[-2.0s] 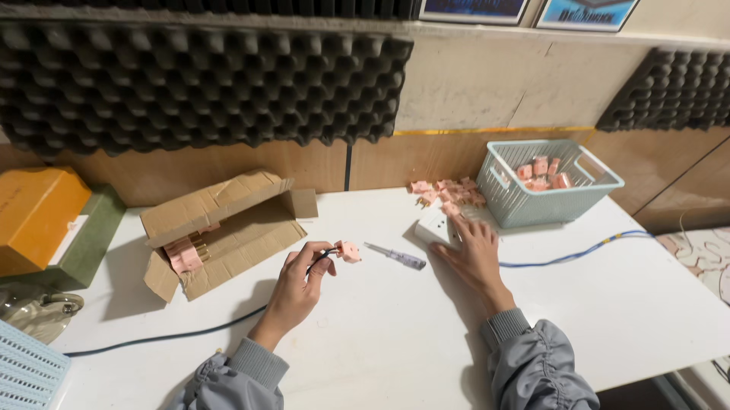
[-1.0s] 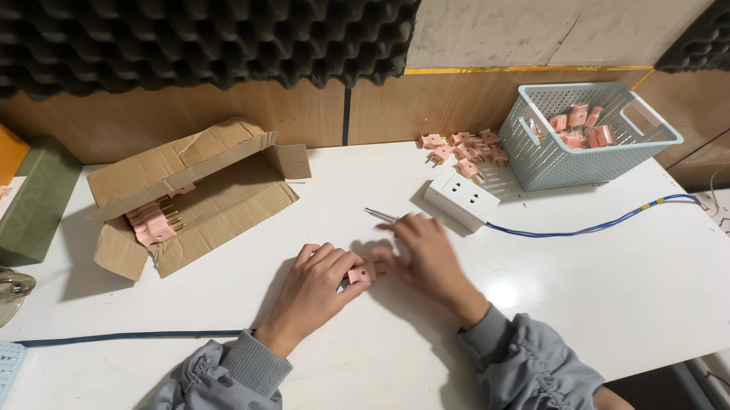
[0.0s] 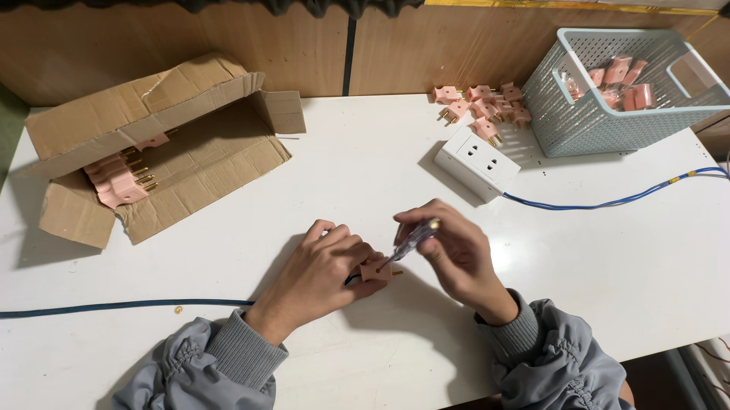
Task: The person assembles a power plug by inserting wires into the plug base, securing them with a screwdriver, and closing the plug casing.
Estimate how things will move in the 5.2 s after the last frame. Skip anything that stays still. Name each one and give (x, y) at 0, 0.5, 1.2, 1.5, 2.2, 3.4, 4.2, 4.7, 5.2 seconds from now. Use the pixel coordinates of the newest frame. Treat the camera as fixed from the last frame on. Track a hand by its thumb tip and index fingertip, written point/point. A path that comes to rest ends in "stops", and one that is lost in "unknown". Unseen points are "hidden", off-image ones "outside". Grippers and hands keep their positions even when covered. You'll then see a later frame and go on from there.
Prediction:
clear-handled tester screwdriver: (408, 244) (401, 248) (392, 251) (392, 256) (397, 249) (397, 248) (393, 249) (401, 195) (393, 246)
pink plug base with brass pins: (378, 272) (376, 271) (376, 271) (375, 272) (376, 272) (376, 271) (375, 271) (368, 255) (315, 197)
pink plug cover: (376, 271) (375, 270) (375, 270) (374, 270) (375, 271) (375, 270) (374, 270) (371, 253) (319, 199)
dark blue power cable: (171, 302) (168, 302) (168, 302) (169, 304) (167, 304) (167, 302) (166, 303) (169, 302) (144, 308)
left hand: (387, 282)/(370, 268) (388, 281)/(369, 268) (388, 282)/(367, 268) (389, 284)/(368, 267) (386, 283)/(372, 264) (384, 282)/(371, 266) (386, 285)/(372, 263) (349, 257)/(369, 250) (323, 208)/(314, 190)
right hand: (417, 243)/(399, 216) (410, 247)/(388, 217) (393, 254)/(385, 231) (395, 264)/(381, 235) (413, 245)/(392, 221) (406, 249)/(389, 219) (387, 258)/(380, 220) (419, 196)/(424, 174) (425, 236)/(411, 237)

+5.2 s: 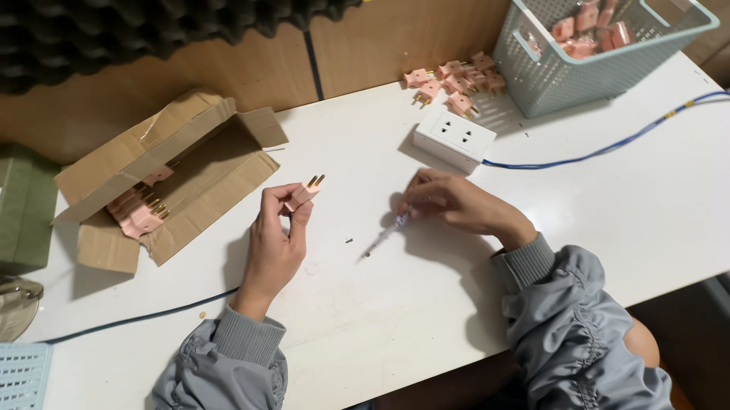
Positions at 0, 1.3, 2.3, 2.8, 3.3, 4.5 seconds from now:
clear-handled tester screwdriver: (389, 230) (373, 227) (407, 151) (402, 151) (395, 159) (382, 218)
pink plug base with brass pins: (302, 197) (360, 224) (365, 252) stops
pink plug cover: (302, 197) (366, 219) (437, 231) stops
dark blue power cable: (171, 311) (168, 300) (190, 297) (186, 297) (184, 298) (198, 291)
left hand: (310, 205)/(300, 190) (360, 242)/(364, 218) (354, 277)/(352, 243) (326, 255)/(346, 251) (317, 244)/(339, 229) (384, 256)/(362, 253)
right hand: (409, 215)/(397, 217) (360, 239)/(377, 223) (411, 168)/(407, 155) (409, 165)/(403, 147) (404, 169)/(409, 149) (377, 231)/(375, 196)

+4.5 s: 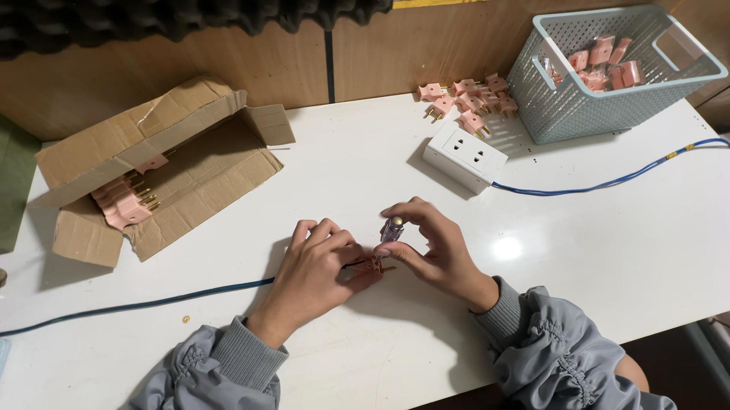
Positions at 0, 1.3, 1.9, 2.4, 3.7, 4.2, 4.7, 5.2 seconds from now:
clear-handled tester screwdriver: (389, 235) (388, 240) (387, 242) (383, 248) stops
dark blue power cable: (182, 297) (163, 305) (170, 304) stops
right hand: (382, 248)/(384, 212) (385, 246)/(386, 216) (384, 247)/(384, 222) (384, 247)/(373, 228) (391, 244)/(378, 218) (395, 242)/(380, 219) (389, 246)/(375, 213) (386, 247)/(376, 214)

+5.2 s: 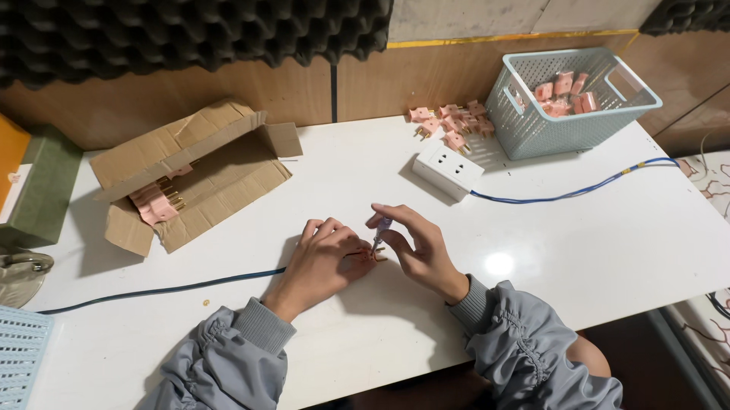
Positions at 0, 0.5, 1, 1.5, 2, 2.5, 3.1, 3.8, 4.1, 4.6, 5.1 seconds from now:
clear-handled tester screwdriver: (379, 235) (380, 229) (411, 205) (407, 205) (390, 218) (384, 220) (382, 222) (381, 225) (380, 225) stops
dark blue power cable: (200, 285) (203, 285) (212, 284) (212, 284) (235, 278) (224, 278) (227, 276) (227, 277) (223, 277) (218, 278) (204, 281)
small pink cable clamp: hidden hidden (351, 232) (324, 224) hidden hidden hidden hidden hidden hidden hidden
left hand: (372, 264)/(365, 256) (373, 263)/(365, 257) (354, 242)/(350, 226) (330, 236)/(323, 218) (367, 269)/(362, 248) stops
right hand: (381, 235)/(373, 207) (383, 233)/(373, 201) (417, 200)/(428, 166) (412, 200)/(422, 168) (383, 220)/(391, 193) (379, 223)/(385, 197) (380, 226)/(386, 202) (376, 230)/(385, 206) (380, 226)/(385, 205) (383, 225)/(378, 208) (384, 226)/(377, 205)

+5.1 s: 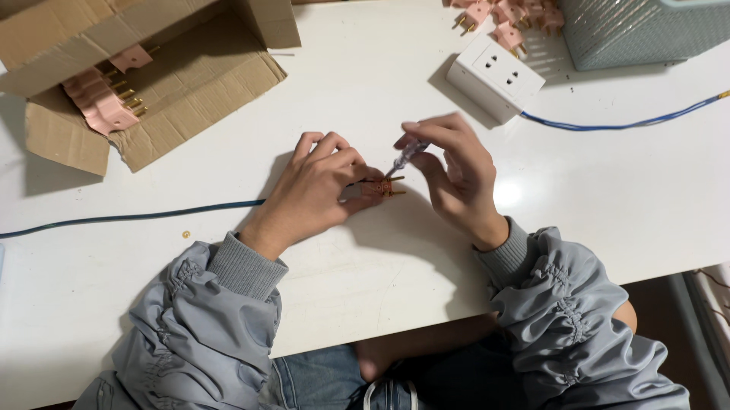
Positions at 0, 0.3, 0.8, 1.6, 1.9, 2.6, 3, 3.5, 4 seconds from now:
dark blue power cable: (177, 213) (174, 213) (167, 215) (162, 220) (166, 222) (173, 216) stops
left hand: (380, 201)/(376, 182) (382, 200)/(374, 184) (383, 205)/(378, 184) (386, 205)/(377, 187) (385, 201)/(376, 186) (389, 206)/(373, 190) (390, 207)/(377, 196) (389, 204)/(376, 194) (388, 201)/(379, 187)
right hand: (415, 152)/(409, 122) (422, 151)/(407, 121) (417, 156)/(409, 113) (408, 159)/(410, 103) (421, 151)/(425, 102) (399, 167)/(407, 126) (400, 169)/(406, 130) (393, 179)/(403, 136) (409, 166)/(401, 125)

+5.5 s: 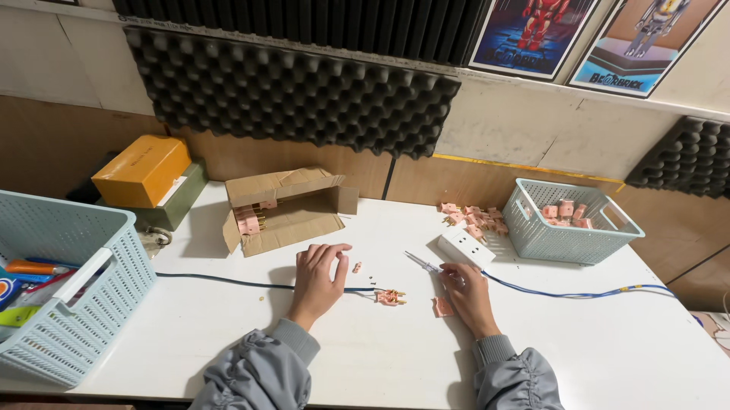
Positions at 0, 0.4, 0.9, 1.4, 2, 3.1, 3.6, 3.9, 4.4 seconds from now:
left hand: (346, 259)/(350, 249) (388, 290)/(387, 286) (387, 285)/(389, 280) (392, 285)/(391, 286) (391, 284)/(388, 289) (385, 289)/(393, 273) (390, 283)/(394, 266) (390, 282)/(394, 266) (388, 281)/(388, 279)
right hand: (443, 277)/(441, 267) (407, 289)/(403, 286) (406, 292)/(393, 285) (406, 287)/(397, 278) (407, 288)/(396, 281) (392, 299)/(393, 283) (394, 293)/(395, 286) (401, 288)/(400, 286) (401, 287)/(402, 285)

